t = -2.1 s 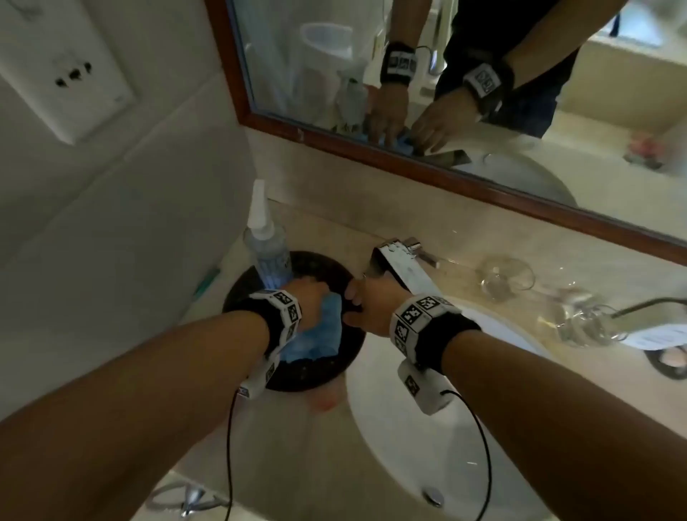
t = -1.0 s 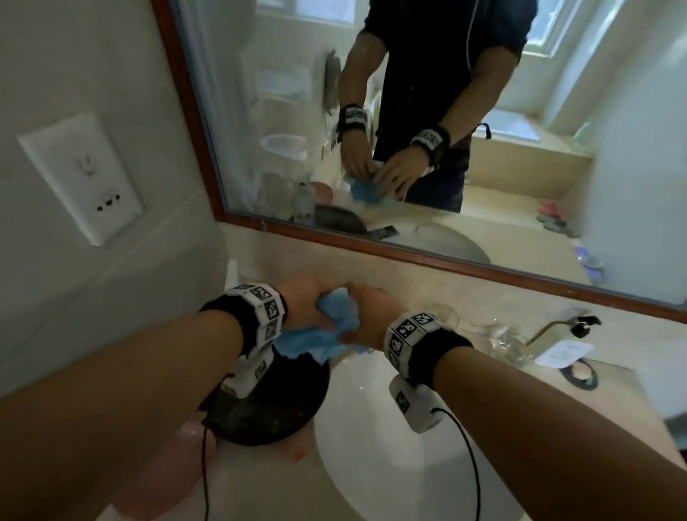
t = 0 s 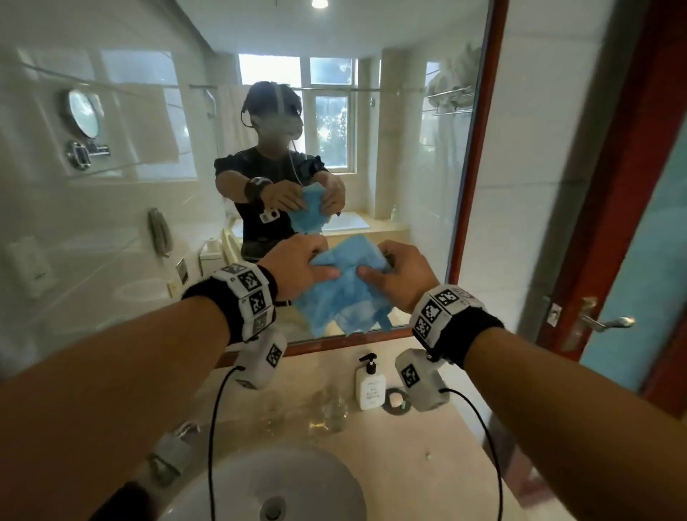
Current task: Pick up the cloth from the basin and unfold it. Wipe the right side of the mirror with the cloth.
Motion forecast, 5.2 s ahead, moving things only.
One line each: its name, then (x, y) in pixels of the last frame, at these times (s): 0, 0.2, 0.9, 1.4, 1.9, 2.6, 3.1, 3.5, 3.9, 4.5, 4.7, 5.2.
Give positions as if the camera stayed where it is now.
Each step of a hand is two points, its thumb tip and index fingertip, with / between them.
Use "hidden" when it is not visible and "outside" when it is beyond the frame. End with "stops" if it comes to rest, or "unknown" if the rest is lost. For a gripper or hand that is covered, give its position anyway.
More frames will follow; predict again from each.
blue cloth: (346, 285) (364, 274) (445, 191) (463, 137) (432, 114) (436, 89) (444, 168) (444, 156) (448, 92) (439, 191) (441, 188) (450, 135)
left hand: (339, 273)/(321, 268) (361, 250)/(346, 243) (438, 173)/(432, 177) (463, 131)/(451, 135) (400, 113)/(394, 80) (395, 154)/(394, 84) (394, 156)/(394, 87) (398, 156)/(394, 89) (392, 157)/(393, 91) (416, 148)/(396, 94) (414, 149)/(397, 95) (404, 155)/(392, 96)
right hand: (358, 269)/(368, 266) (363, 262)/(374, 252) (455, 174)/(478, 183) (455, 143)/(472, 121) (424, 118)/(450, 92) (409, 99)/(424, 65) (426, 175)/(452, 151) (423, 162)/(448, 136) (424, 102)/(450, 68) (420, 199)/(443, 174) (421, 194)/(444, 170) (440, 139)/(453, 114)

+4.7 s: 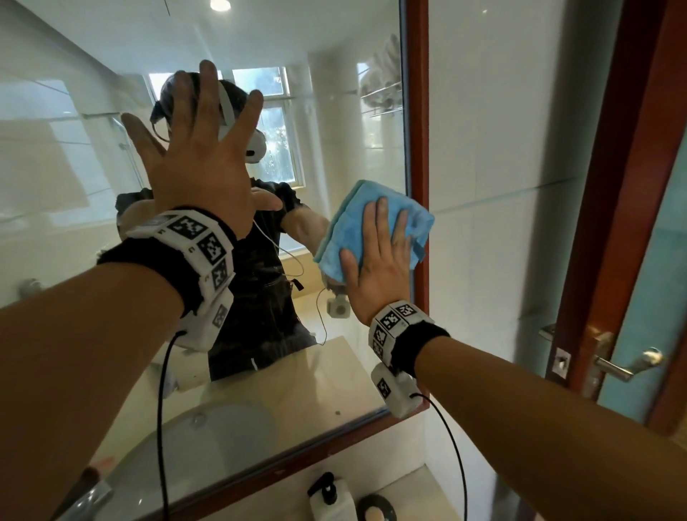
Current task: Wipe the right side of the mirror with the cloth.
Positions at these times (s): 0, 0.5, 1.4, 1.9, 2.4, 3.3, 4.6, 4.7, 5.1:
blue cloth: (374, 231) (370, 148) (371, 283) (367, 211) (373, 297) (362, 232) (371, 316) (366, 296) (339, 222)
left hand: (303, 187)/(258, 90) (295, 194)/(253, 95) (285, 280)/(274, 187) (288, 277)/(274, 187) (290, 278)/(274, 190) (288, 277)/(273, 193) (297, 302)/(282, 200) (297, 299)/(281, 200) (285, 290)/(278, 200)
right hand: (346, 245)/(374, 203) (355, 158)/(369, 114) (373, 280)/(385, 271) (366, 198)/(382, 196) (378, 284)/(391, 287) (368, 213)/(383, 202) (360, 307)/(385, 289) (357, 282)/(383, 263) (332, 185)/(357, 188)

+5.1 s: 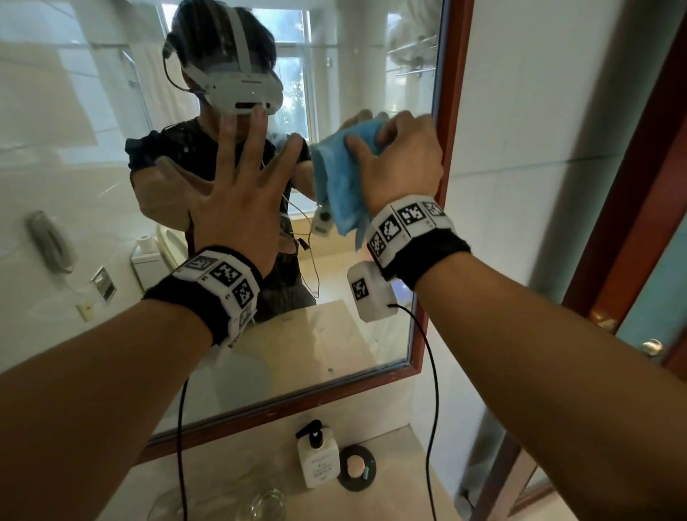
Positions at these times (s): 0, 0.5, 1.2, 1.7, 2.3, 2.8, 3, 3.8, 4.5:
blue cloth: (354, 172) (357, 226) (373, 317) (374, 284) (378, 297) (373, 354) (372, 338) (369, 302) (357, 344)
left hand: (290, 239)/(291, 140) (290, 239)/(289, 141) (293, 296)/(303, 209) (293, 301)/(307, 217) (296, 304)/(306, 222) (295, 301)/(306, 224) (296, 304)/(306, 224) (290, 295)/(305, 223) (297, 289)/(305, 223)
right hand: (351, 128)/(378, 136) (347, 219)/(361, 212) (374, 314)/(385, 314) (380, 272)/(386, 278) (375, 299)/(387, 294) (380, 356)/(392, 354) (378, 338)/(386, 341) (375, 298)/(387, 308) (364, 340)/(373, 344)

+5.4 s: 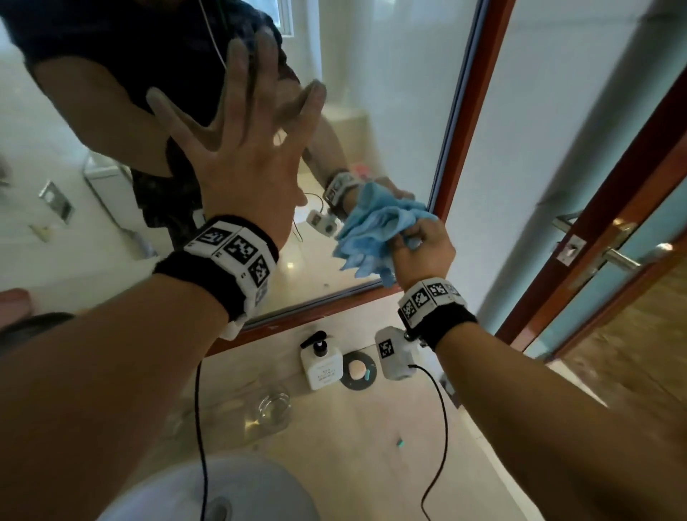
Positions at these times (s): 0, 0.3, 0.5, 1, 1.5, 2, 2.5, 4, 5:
blue cloth: (381, 234) (382, 255) (380, 259) (334, 271) (283, 283) (350, 267) (271, 280) (231, 270) (119, 245)
left hand: (299, 199)/(314, 83) (300, 199)/(312, 87) (302, 199)/(314, 87) (292, 189)/(310, 94) (185, 248)/(156, 123) unknown
right hand: (391, 233)/(400, 237) (399, 256)/(405, 253) (398, 261)/(404, 259) (347, 274)/(356, 273) (290, 285)/(299, 288) (360, 270)/(368, 265) (285, 283)/(286, 287) (236, 269)/(246, 279) (110, 234)/(128, 246)

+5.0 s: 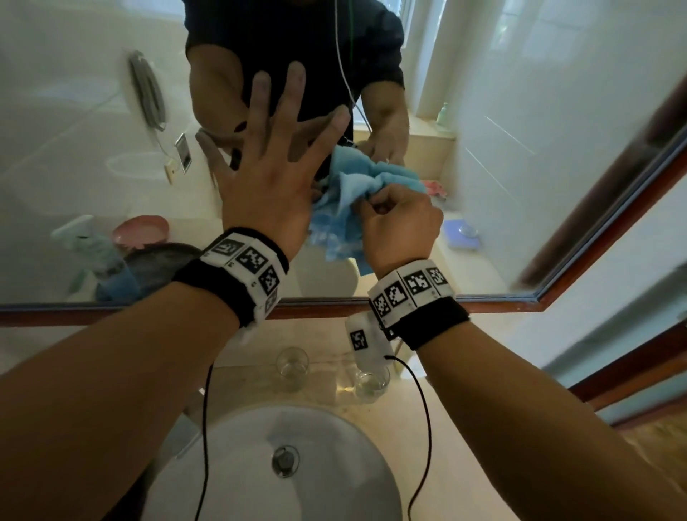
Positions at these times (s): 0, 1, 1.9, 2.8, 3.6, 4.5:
blue cloth: (360, 204) (318, 236) (290, 283) (277, 233) (283, 276) (248, 284)
left hand: (295, 190)/(338, 104) (271, 193)/(310, 119) (229, 211)/(235, 125) (223, 208)/(235, 130) (229, 212)/(233, 135) (202, 200)/(228, 139)
right hand: (357, 194)/(365, 206) (323, 223)/(324, 231) (296, 284)/(297, 290) (280, 225)/(288, 234) (291, 263)/(288, 267) (248, 283)/(248, 285)

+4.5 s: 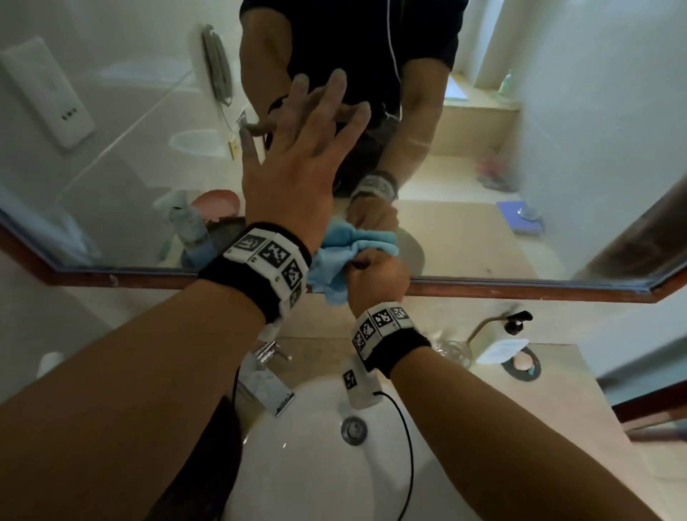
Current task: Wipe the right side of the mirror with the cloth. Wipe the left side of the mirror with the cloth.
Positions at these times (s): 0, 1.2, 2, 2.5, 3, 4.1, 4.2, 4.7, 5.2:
blue cloth: (346, 258) (352, 255) (349, 254) (329, 251) (219, 245) (305, 245) (299, 242) (274, 201) (261, 252)
left hand: (321, 169)/(363, 103) (381, 257)/(332, 251) (378, 249)/(317, 252) (346, 241)/(308, 250) (234, 235)/(206, 247) (320, 231)/(294, 242) (311, 225)/(292, 247) (282, 168)/(249, 209) (268, 235)/(257, 258)
right hand: (347, 256)/(345, 259) (418, 233)/(416, 157) (402, 225)/(414, 136) (402, 226)/(418, 136) (390, 225)/(414, 137) (382, 227)/(412, 143) (383, 227)/(413, 142) (380, 230)/(411, 139) (382, 231)/(415, 144)

